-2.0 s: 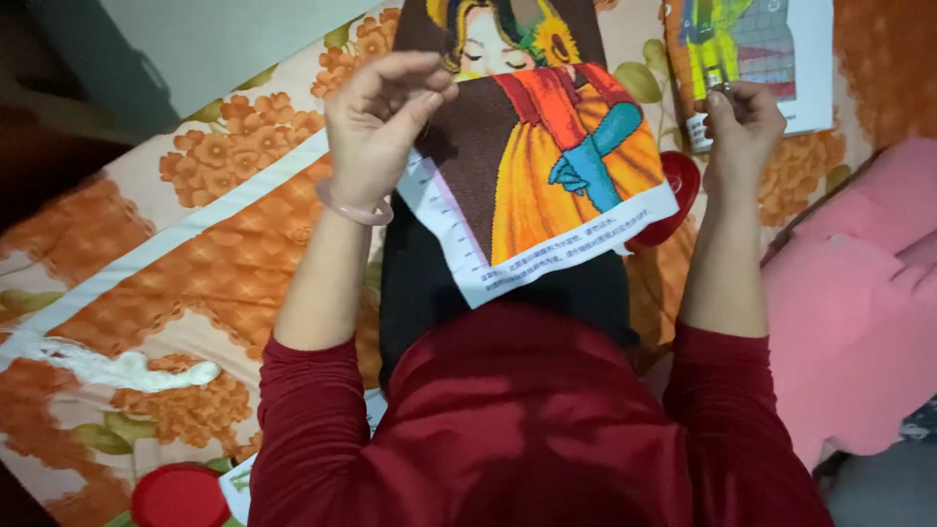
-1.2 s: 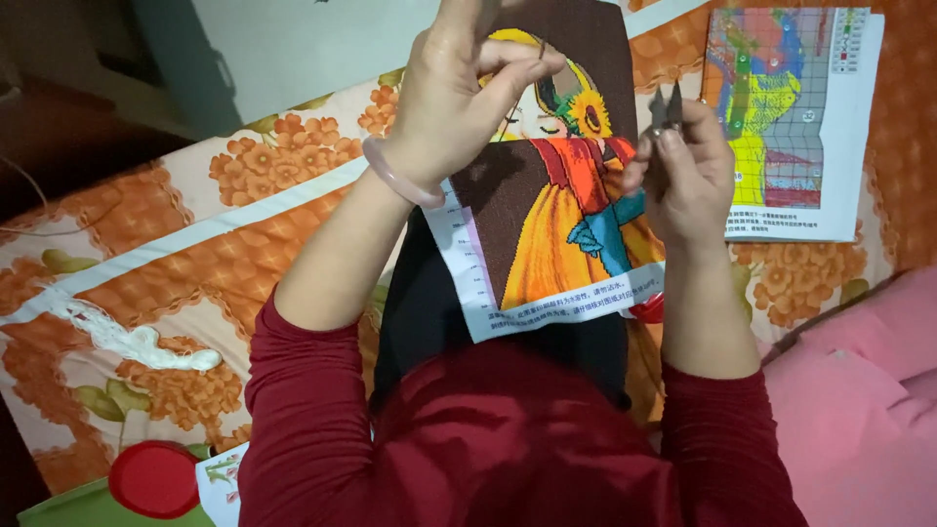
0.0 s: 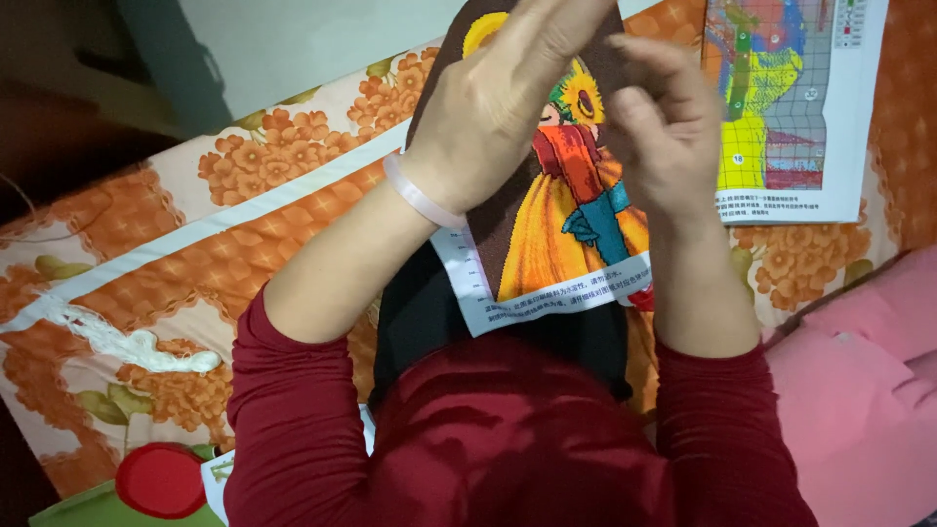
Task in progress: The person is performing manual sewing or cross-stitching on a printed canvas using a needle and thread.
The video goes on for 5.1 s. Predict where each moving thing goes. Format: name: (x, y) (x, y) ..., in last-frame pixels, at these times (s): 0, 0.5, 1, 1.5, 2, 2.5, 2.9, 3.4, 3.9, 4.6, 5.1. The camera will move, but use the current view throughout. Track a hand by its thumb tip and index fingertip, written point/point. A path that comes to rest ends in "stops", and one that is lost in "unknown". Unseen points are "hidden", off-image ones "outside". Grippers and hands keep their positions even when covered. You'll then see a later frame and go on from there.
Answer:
printed cross-stitch canvas: (545, 179) (545, 179) (545, 179) (545, 179) (545, 179) (545, 179) (520, 196) (507, 187) stops
small metal thread snips: (758, 175) (833, 219) (797, 244) (768, 264) (743, 282) stops
sewing needle with brown thread: hidden (551, 48) (560, 76) (547, 103) (537, 124) (544, 143) (521, 164) (530, 147) (444, 191) stops
left hand: (540, 70)/outside (548, 88)/(550, 7) (543, 78)/outside (567, 83)/outside (534, 82)/(549, 76) (443, 171)/(356, 101) (448, 212)/(434, 183) (423, 192)/(414, 166) stops
right hand: (624, 102)/(626, 47) (886, 210)/(918, 190) (806, 199)/(828, 179) (716, 185)/(728, 149) (534, 162)/(532, 158) (555, 144)/(570, 141) (539, 156)/(558, 150) (554, 140)/(561, 130) (465, 188)/(450, 184) (465, 190)/(445, 184) (467, 184)/(453, 183)

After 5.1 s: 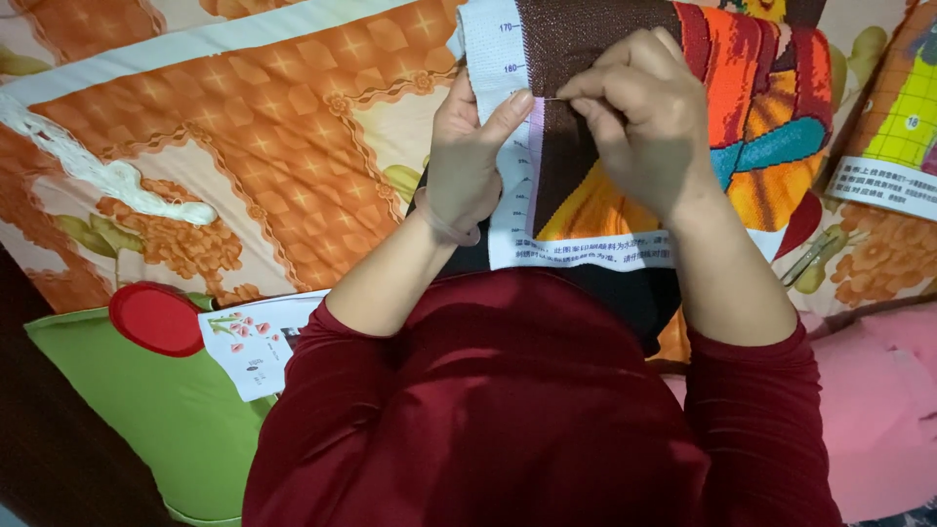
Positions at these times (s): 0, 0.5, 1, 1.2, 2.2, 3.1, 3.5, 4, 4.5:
sewing needle with brown thread: (550, 98) (551, 105) (552, 108) (552, 105) (569, 118) (537, 105) (545, 106) (551, 109) (524, 100)
left hand: (525, 105)/(518, 58) (525, 109)/(521, 66) (526, 109)/(528, 74) (527, 110)/(531, 67) (509, 108)/(505, 70) (516, 116)/(503, 80) (521, 115)/(514, 73) (528, 115)/(522, 74) (505, 106)/(498, 74)
right hand: (582, 98)/(567, 96) (579, 102)/(568, 101) (576, 98)/(569, 99) (576, 99)/(567, 98) (593, 109)/(587, 104) (561, 115)/(548, 102) (575, 96)/(561, 98) (581, 99)/(569, 103) (538, 124)/(543, 123)

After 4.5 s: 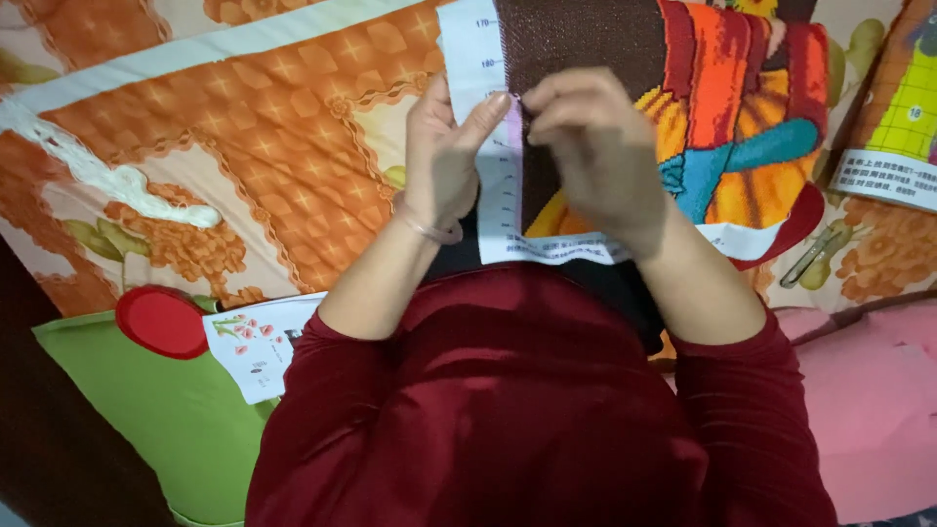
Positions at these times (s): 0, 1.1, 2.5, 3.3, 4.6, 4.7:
printed cross-stitch canvas: (635, 120) (623, 123) (622, 127) (614, 122) (623, 123) (622, 123)
left hand: (502, 107)/(494, 75) (495, 123)/(486, 89) (500, 120)/(494, 87) (490, 116)/(484, 87) (498, 128)/(485, 80) (499, 126)/(489, 86)
right hand: (535, 125)/(539, 124) (538, 115)/(525, 110) (546, 112)/(541, 108) (669, 104)/(671, 113) (538, 117)/(534, 117) (545, 113)/(539, 113)

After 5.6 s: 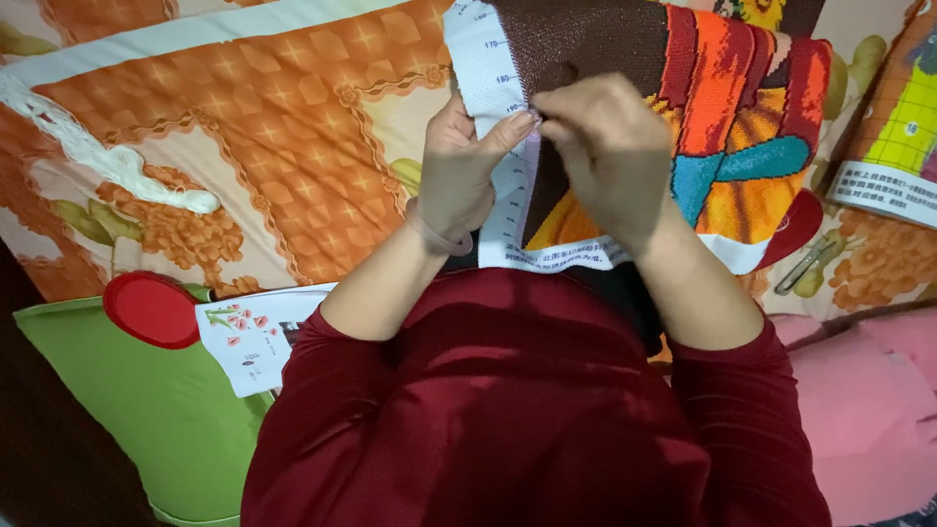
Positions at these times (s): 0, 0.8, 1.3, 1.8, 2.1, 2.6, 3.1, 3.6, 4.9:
sewing needle with brown thread: (537, 116) (558, 133) (536, 117) (537, 118) (537, 118) (544, 124) (529, 124) (622, 118) (540, 125)
right hand: (540, 119)/(540, 100) (578, 129)/(571, 124) (561, 120)/(547, 116) (560, 123)/(551, 116) (557, 122)/(551, 116) (566, 116)/(558, 115) (539, 123)/(531, 108) (654, 116)/(658, 114) (566, 120)/(555, 120)

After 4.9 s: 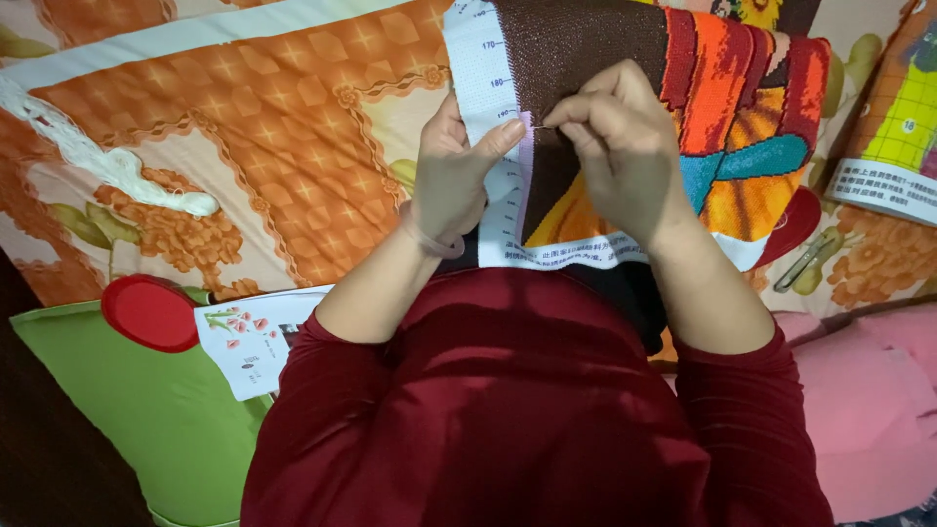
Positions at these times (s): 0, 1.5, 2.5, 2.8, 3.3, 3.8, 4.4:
right hand: (564, 122)/(553, 122) (569, 142)/(559, 134) (556, 135)/(546, 128) (564, 127)/(552, 126) (559, 130)/(550, 129) (535, 148)/(538, 143) (558, 135)/(553, 131)

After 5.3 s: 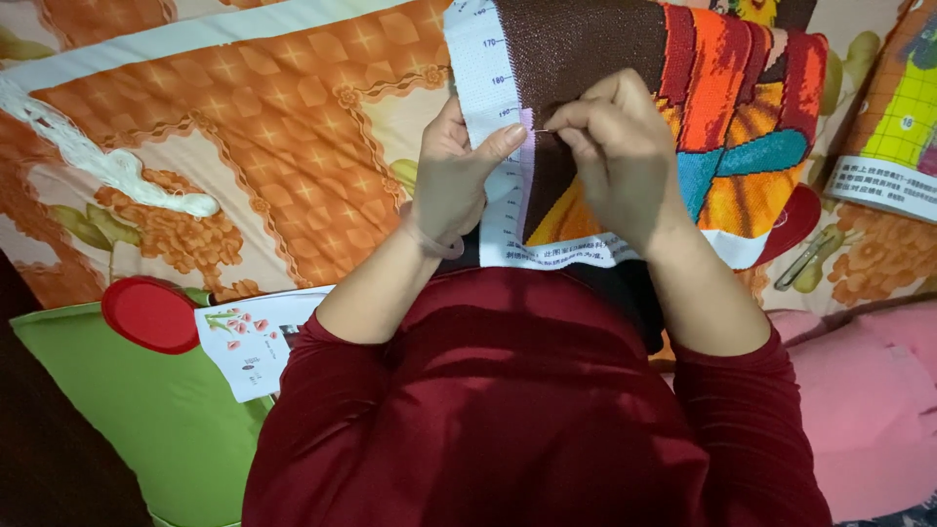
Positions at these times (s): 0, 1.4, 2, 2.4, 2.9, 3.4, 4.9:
left hand: (517, 137)/(507, 92) (516, 134)/(510, 94) (512, 132)/(508, 85) (511, 140)/(507, 93) (511, 142)/(503, 93) (513, 143)/(504, 96) (522, 143)/(516, 114)
right hand: (569, 130)/(555, 126) (562, 184)/(552, 182) (554, 238)/(532, 230) (559, 144)/(547, 137) (559, 144)/(541, 138) (556, 140)/(544, 135) (556, 139)/(562, 131)

